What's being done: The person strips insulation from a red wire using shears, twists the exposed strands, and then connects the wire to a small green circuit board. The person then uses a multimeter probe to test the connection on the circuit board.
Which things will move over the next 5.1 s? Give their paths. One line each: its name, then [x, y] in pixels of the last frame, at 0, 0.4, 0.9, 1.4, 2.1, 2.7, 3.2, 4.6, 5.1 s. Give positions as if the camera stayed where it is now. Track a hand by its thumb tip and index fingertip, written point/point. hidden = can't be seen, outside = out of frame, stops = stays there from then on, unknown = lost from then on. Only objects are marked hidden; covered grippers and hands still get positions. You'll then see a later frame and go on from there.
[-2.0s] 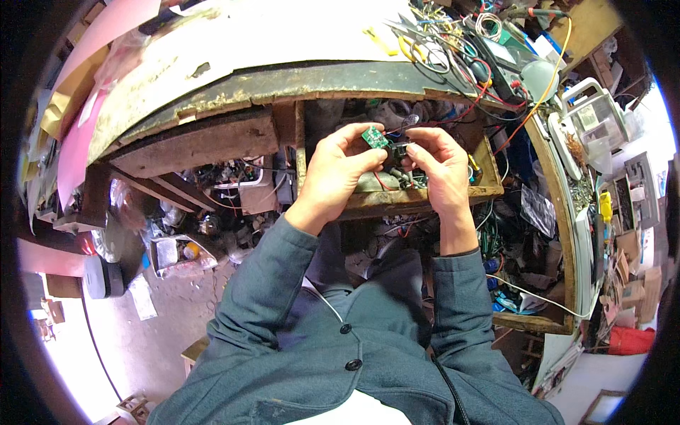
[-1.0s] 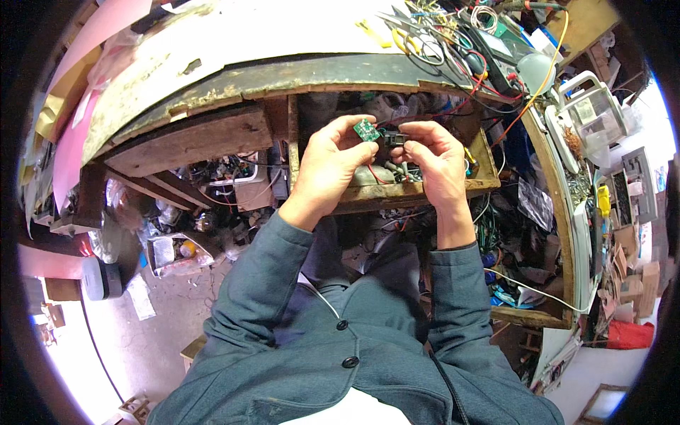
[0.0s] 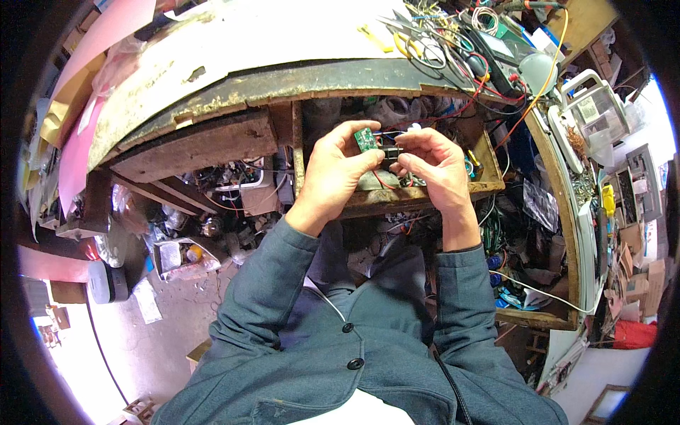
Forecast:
small green circuit board with wires: [365, 140] [362, 137] [366, 139] [369, 137] [373, 139] [374, 140] [374, 141] [308, 241] [237, 247]
left hand: [383, 156]/[380, 127] [380, 153]/[376, 124] [383, 155]/[378, 124] [382, 153]/[374, 125] [385, 156]/[380, 131] [384, 157]/[380, 132] [384, 157]/[380, 132] [325, 255]/[312, 233] [251, 248]/[241, 236]
right hand: [402, 156]/[400, 138] [426, 133]/[419, 132] [398, 159]/[398, 139] [399, 158]/[398, 141] [398, 158]/[398, 141] [398, 159]/[398, 141] [398, 160]/[398, 142] [411, 142]/[405, 137] [323, 170]/[321, 163]

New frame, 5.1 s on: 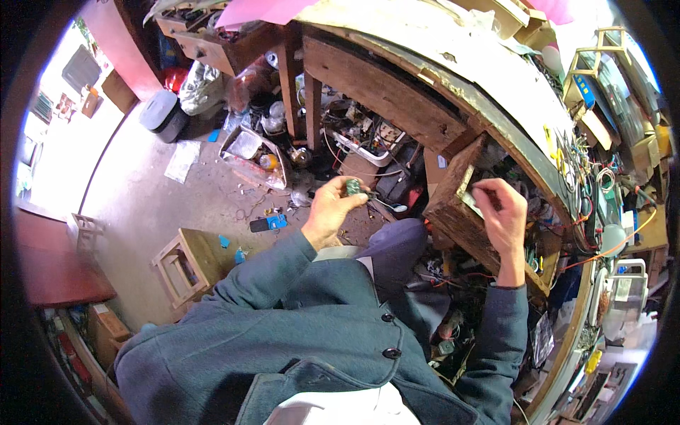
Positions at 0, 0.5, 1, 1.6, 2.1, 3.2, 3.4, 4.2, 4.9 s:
small green circuit board with wires: [353, 188] [341, 172] [427, 160] [491, 167] [480, 169] [491, 161] stops
left hand: [364, 198]/[362, 184] [353, 180]/[349, 166] [437, 175]/[439, 159] [498, 177]/[495, 163] [489, 179]/[488, 169] [499, 173]/[499, 159] stops
right hand: [478, 192]/[480, 187] [455, 187]/[459, 187] [488, 182]/[477, 179] [507, 188]/[512, 176] [501, 184]/[502, 176] [535, 241]/[534, 243] [510, 234]/[506, 219] [512, 235]/[507, 226] [508, 233]/[509, 225]

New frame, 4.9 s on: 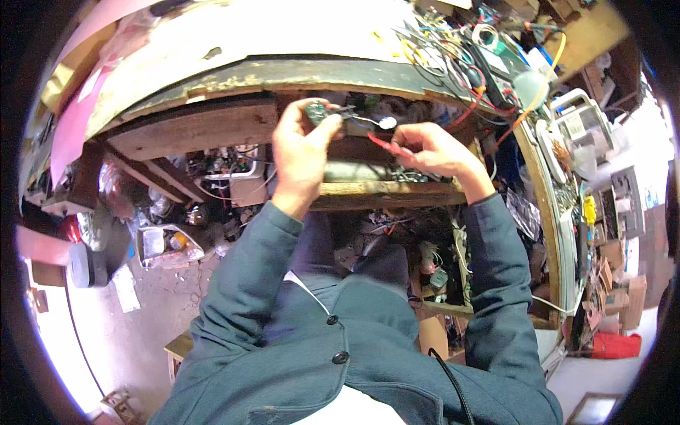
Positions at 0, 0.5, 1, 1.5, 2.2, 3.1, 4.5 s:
small green circuit board with wires: [317, 113] [302, 111] [296, 112] [298, 110] [313, 110] [342, 119] [348, 125]
red and black multimeter probes: [402, 152] hidden hidden hidden hidden [423, 136] [414, 119]
left hand: [334, 117]/[324, 103] [322, 112]/[311, 98] [316, 110]/[305, 98] [319, 112]/[307, 98] [336, 116]/[315, 101] [355, 131]/[344, 112] [362, 138]/[354, 122]
right hand: [399, 161]/[395, 153] [393, 165]/[370, 158] [415, 140]/[413, 135] [375, 157]/[381, 153] [393, 156]/[393, 141] [444, 132]/[432, 122] [416, 107]/[406, 105]

